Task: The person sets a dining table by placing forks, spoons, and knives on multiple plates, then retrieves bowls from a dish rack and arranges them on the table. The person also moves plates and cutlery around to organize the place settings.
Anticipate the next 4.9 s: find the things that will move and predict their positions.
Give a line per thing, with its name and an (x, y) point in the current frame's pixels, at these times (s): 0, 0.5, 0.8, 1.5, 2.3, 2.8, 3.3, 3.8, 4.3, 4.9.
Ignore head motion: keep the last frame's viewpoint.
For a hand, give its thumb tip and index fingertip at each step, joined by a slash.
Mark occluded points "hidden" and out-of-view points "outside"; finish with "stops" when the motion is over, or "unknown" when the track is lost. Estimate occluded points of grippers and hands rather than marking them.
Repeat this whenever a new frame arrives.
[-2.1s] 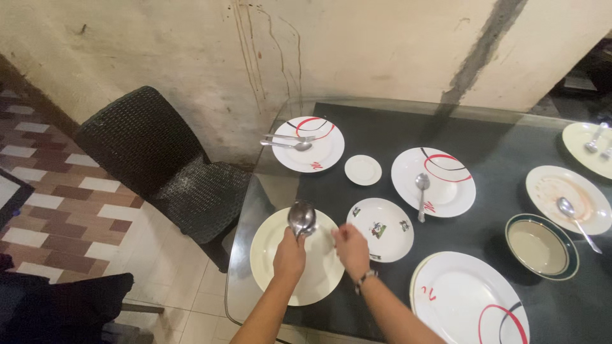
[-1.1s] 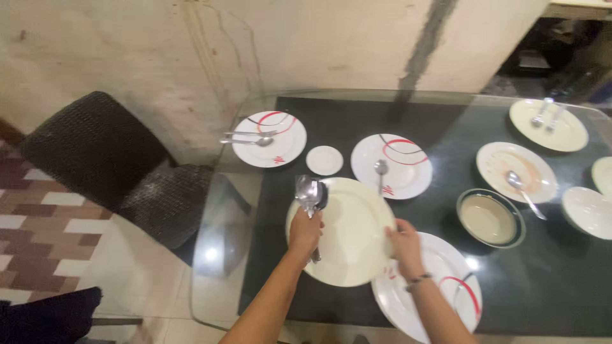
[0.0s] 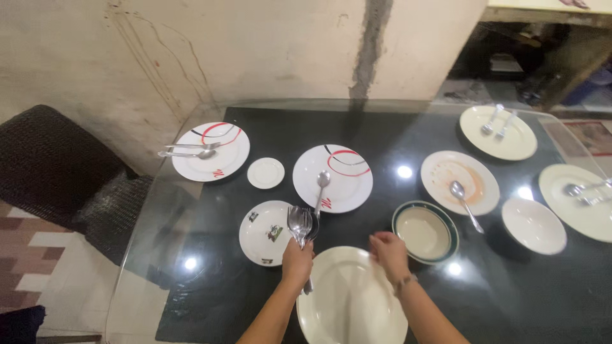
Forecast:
bunch of spoons and forks: (301, 233) (283, 216) (304, 193) (336, 223) (308, 230) (234, 207) (174, 184) (167, 183) (185, 159) (239, 183)
white plate with red swirls: (333, 179) (336, 176) (336, 182) (358, 238) (357, 288) (366, 270) stops
white plate with red swirls: (210, 151) (210, 151) (210, 151) (210, 151) (210, 151) (210, 151) (210, 151) (215, 141) (198, 160) (244, 193)
left hand: (310, 243)/(308, 246) (295, 225)/(292, 226) (315, 203)/(308, 204) (338, 239)/(327, 229) (319, 239)/(313, 240) (245, 213)/(240, 215) (186, 187)/(183, 192) (177, 191)/(174, 193) (184, 176)/(178, 171) (228, 192)/(230, 187)
right hand: (372, 238)/(372, 237) (351, 204)/(348, 205) (359, 211)/(358, 211) (395, 266)/(394, 264) (402, 291)/(412, 288) (292, 194)/(288, 195) (247, 172)/(246, 175) (247, 171)/(245, 171) (249, 186)/(249, 183) (298, 219)/(297, 214)

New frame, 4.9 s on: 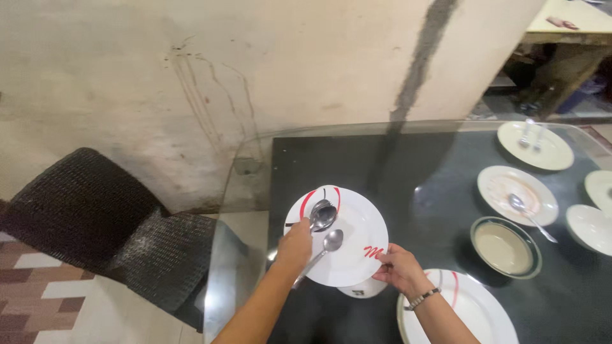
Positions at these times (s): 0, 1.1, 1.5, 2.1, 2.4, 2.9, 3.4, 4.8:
bunch of spoons and forks: (317, 223) (436, 286) (442, 316) (473, 303) (503, 268) (523, 242) (531, 212) (463, 245)
white plate with red swirls: (337, 235) outside outside (459, 326) stops
sauce-stained white plate: (517, 196) (517, 196) (517, 196) (517, 196) (517, 196) (517, 196) (517, 196) (501, 277)
metal spoon: (529, 215) (529, 215) (529, 215) (529, 215) (532, 216) (525, 213) (545, 223) hidden
left hand: (307, 234)/(306, 228) (451, 302)/(441, 299) (464, 332)/(449, 329) (498, 317)/(483, 311) (527, 275)/(516, 278) (546, 247)/(531, 243) (550, 215)/(536, 213) (481, 249)/(472, 252)
right hand: (379, 254)/(374, 248) (514, 324)/(500, 310) (505, 336)/(500, 320) (538, 275)/(536, 272) (546, 246)/(543, 246) (533, 235)/(525, 234) (553, 243)/(546, 245) (516, 250)/(500, 239)

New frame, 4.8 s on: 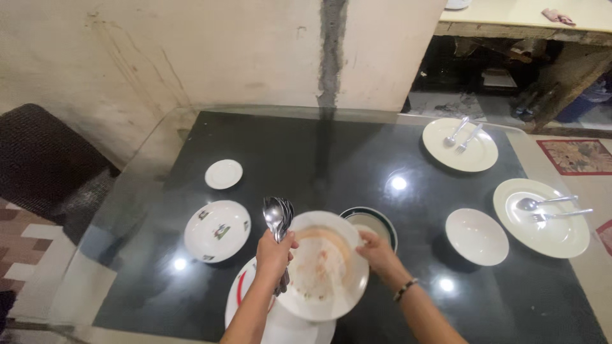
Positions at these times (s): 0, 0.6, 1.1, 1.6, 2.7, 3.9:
bunch of spoons and forks: (278, 227) (258, 276) (312, 267) (415, 246) (487, 209) (475, 207)
sauce-stained white plate: (319, 266) (272, 321) (251, 321) hidden hidden hidden
metal fork: (560, 214) (560, 214) (560, 214) (560, 214) (522, 216) (488, 205)
metal spoon: (545, 202) (545, 202) (545, 202) (545, 202) (545, 202) (522, 215)
left hand: (292, 234)/(288, 236) (267, 288)/(264, 287) (323, 280)/(319, 280) (428, 259)/(421, 260) (500, 217)/(487, 215) (491, 212)/(484, 213)
right hand: (356, 247)/(351, 235) (315, 298)/(318, 281) (403, 286)/(405, 281) (534, 268)/(532, 266) (520, 218)/(520, 220) (534, 221)/(530, 221)

